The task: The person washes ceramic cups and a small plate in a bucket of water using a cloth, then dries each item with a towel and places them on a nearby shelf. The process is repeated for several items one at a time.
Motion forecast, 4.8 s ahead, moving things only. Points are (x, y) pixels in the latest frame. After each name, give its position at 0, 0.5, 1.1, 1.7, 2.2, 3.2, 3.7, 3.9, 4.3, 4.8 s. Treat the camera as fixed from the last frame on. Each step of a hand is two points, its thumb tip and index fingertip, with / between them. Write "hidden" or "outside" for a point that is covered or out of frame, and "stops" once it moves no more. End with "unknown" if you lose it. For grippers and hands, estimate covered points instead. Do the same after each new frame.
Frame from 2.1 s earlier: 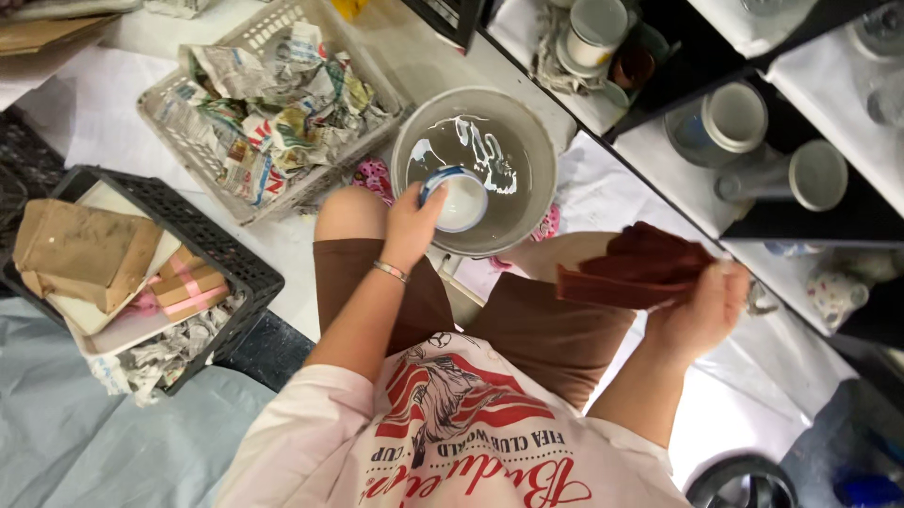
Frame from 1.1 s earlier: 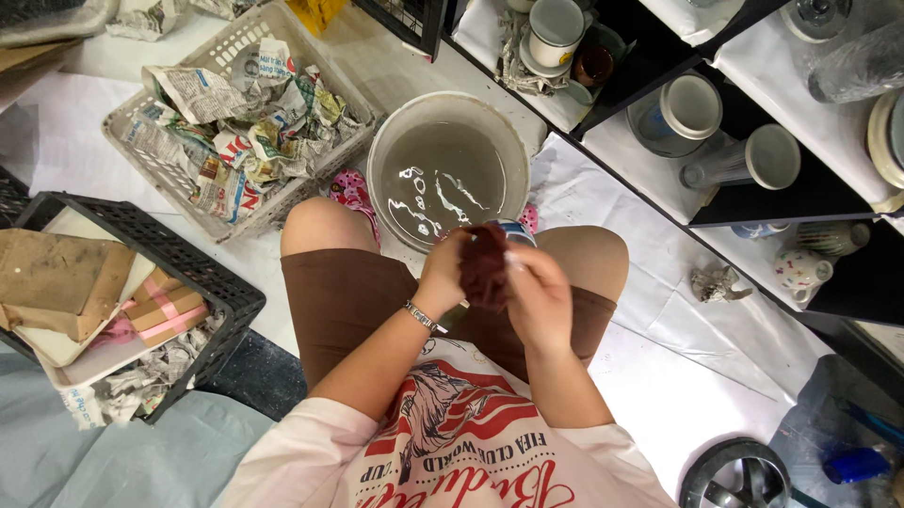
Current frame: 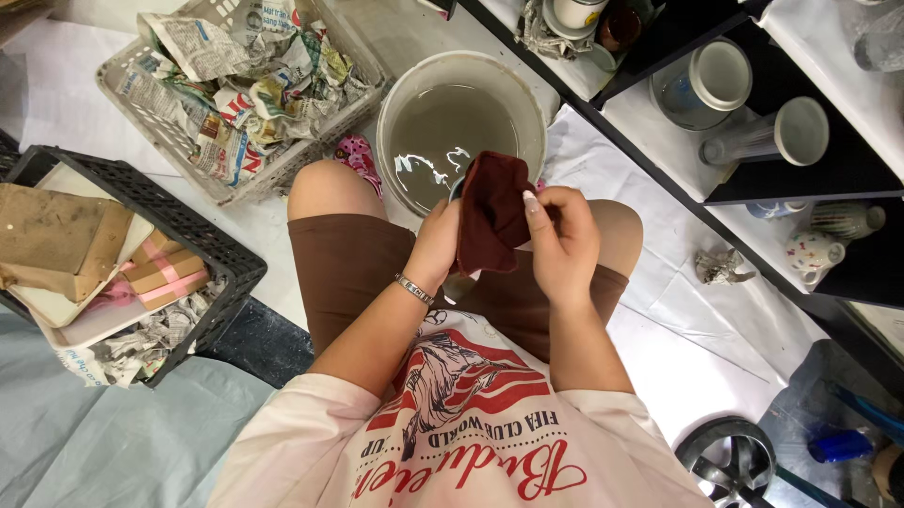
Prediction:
blue and white ceramic cup: (460, 190) (473, 219) (458, 199) (493, 208) hidden hidden hidden hidden hidden hidden
dark red cloth: (493, 212) (506, 209) (488, 185) (567, 255) (515, 242) (510, 203) (513, 215) (516, 207) (524, 199) (519, 218)
left hand: (457, 200)/(473, 206) (478, 212)/(496, 210) (456, 199)/(466, 208) (476, 201)/(460, 206) (516, 247)/(531, 248) (493, 233)/(487, 197) (487, 232)/(482, 224) (473, 208)/(468, 199) (509, 241)/(491, 186) (432, 195)/(424, 162)
right hand: (533, 200)/(538, 205) (535, 197)/(558, 188) (513, 228)/(529, 213) (623, 207)/(588, 212) (533, 204)/(539, 188) (549, 206)/(550, 175) (557, 217)/(541, 189) (559, 214)/(559, 179) (554, 216)/(554, 188) (561, 216)/(551, 192)

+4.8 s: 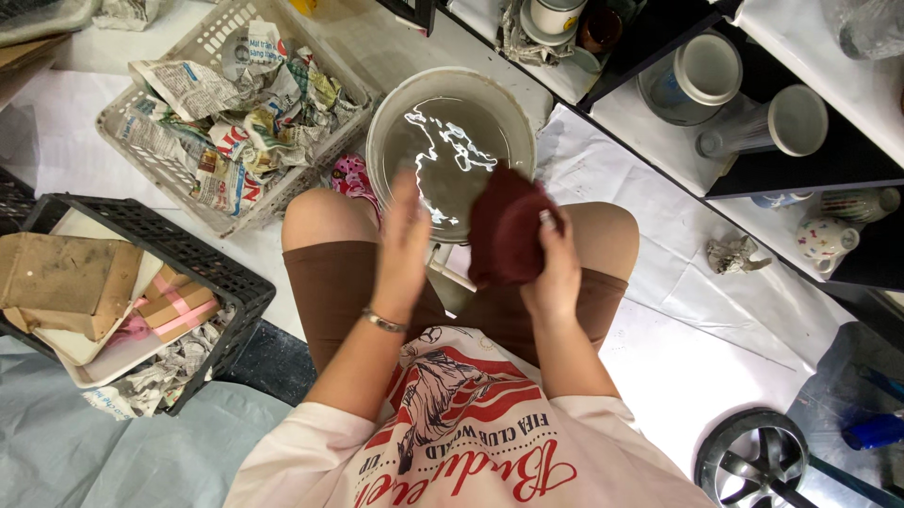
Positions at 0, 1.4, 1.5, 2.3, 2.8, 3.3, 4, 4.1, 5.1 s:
dark red cloth: (510, 229) (492, 243) (500, 254) (507, 300) (508, 297) (533, 328) (498, 271) (497, 267) (481, 271)
left hand: (421, 214)/(412, 181) (471, 245)/(479, 217) (488, 255)/(496, 223) (503, 265)/(501, 241) (501, 278)/(499, 241) (548, 291)/(553, 275) (457, 238)/(473, 222) (460, 248)/(488, 234) (431, 253)/(476, 245)
right hand: (551, 224)/(540, 200) (458, 298)/(462, 256) (473, 300)/(470, 257) (523, 266)/(492, 238) (497, 325)/(474, 265) (504, 328)/(472, 278) (481, 270)/(471, 251) (469, 286)/(462, 264) (469, 312)/(484, 277)

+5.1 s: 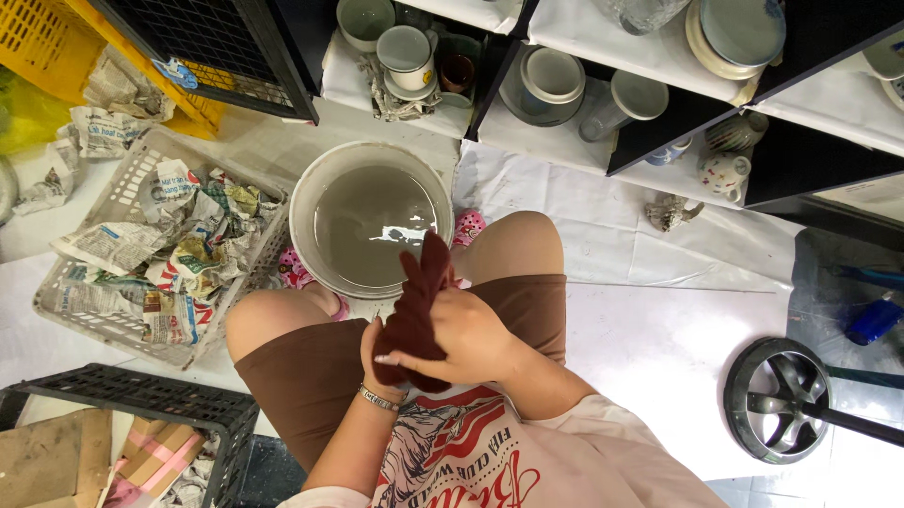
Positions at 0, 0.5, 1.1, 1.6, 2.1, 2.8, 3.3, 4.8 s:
blue and white ceramic cup: hidden (363, 340) (374, 345) (439, 280) (760, 62) (737, 16) (737, 31) hidden
dark red cloth: (415, 316) (446, 278) (432, 359) (469, 342) (678, 145) (700, 96) (701, 116) (499, 265)
left hand: (376, 315)/(418, 292) (322, 328)/(359, 302) (327, 329)/(370, 298) (340, 311)/(368, 296) (322, 311)/(336, 301) (319, 302)/(335, 291) (322, 306)/(337, 293) (336, 307)/(350, 300)
right hand: (394, 360)/(400, 324) (467, 272)/(496, 261) (393, 337)/(383, 296) (452, 277)/(435, 279) (737, 94)/(715, 92) (758, 18)/(767, 37) (784, 25)/(769, 62) (507, 272)/(513, 248)

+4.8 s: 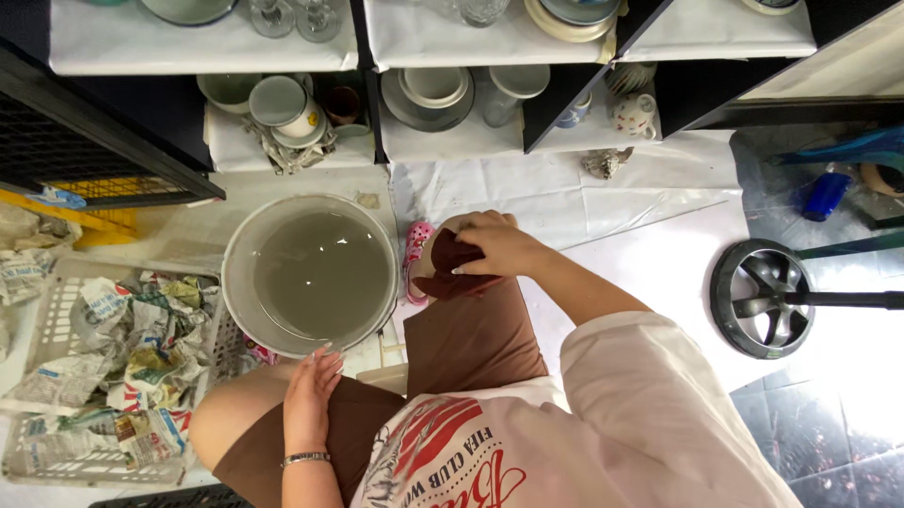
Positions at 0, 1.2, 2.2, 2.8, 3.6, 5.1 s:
dark red cloth: (455, 267) (449, 237) stops
small white plate with blue pattern: (771, 4) outside outside (312, 299) (265, 315) (244, 300)
left hand: (311, 362)/(324, 349) (305, 365)/(307, 356) (299, 366)/(297, 358) (209, 418)/(175, 419) (218, 413)/(202, 413) (223, 396)/(208, 401)
right hand: (461, 273)/(461, 246) (747, 38)/outside (804, 39)/(806, 46) (417, 230)/(406, 238) (344, 281)/(345, 272) (338, 281)/(340, 267)

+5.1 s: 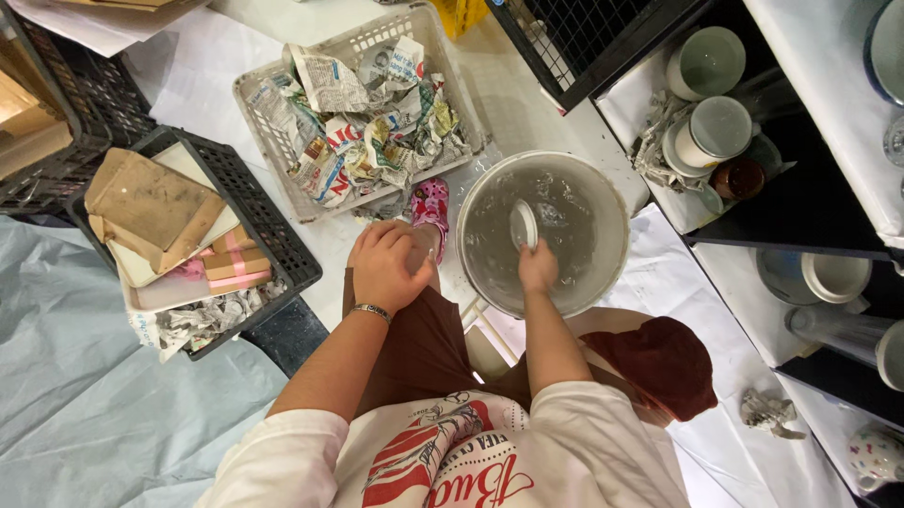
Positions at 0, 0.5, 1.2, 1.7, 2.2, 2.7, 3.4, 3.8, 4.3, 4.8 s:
small white plate with blue pattern: (524, 226) (495, 257) (509, 260) (525, 230) (540, 252) (491, 254) (561, 252) (511, 253) (555, 237) (526, 261)
right hand: (523, 245)/(535, 237) (503, 268)/(505, 263) (518, 274)/(516, 266) (532, 249)/(534, 238) (545, 267)/(547, 258) (503, 265)/(505, 259) (553, 266)/(558, 264) (513, 263)/(519, 257) (551, 254)/(559, 245) (530, 271)/(530, 262)

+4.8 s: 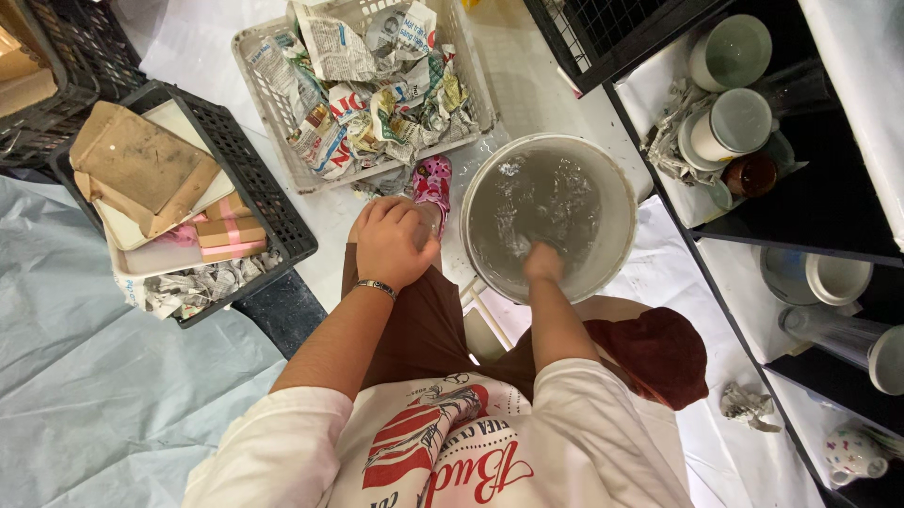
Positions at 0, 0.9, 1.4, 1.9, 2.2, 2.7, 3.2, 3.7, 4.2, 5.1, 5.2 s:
small white plate with blue pattern: (525, 246) (539, 239) (496, 215) (549, 235) (502, 242) (532, 220) (637, 200) (606, 198) (561, 210) (531, 247) (526, 254)
left hand: (428, 234)/(418, 219) (427, 232)/(419, 217) (428, 232)/(420, 217) (428, 230)/(420, 215) (429, 230)/(420, 216) (430, 228)/(420, 213) (434, 229)/(427, 213) (434, 228)/(427, 213) (439, 227)/(432, 216) (506, 228)/(513, 222) (503, 236)/(512, 226)
right hand: (529, 256)/(529, 246) (538, 249)/(539, 237) (509, 236)/(515, 220) (546, 248)/(552, 233) (513, 251)/(518, 238) (540, 232)/(547, 225) (635, 237)/(654, 225) (590, 242)/(605, 230) (561, 242)/(573, 226) (535, 289)/(527, 270) (530, 293)/(522, 274)

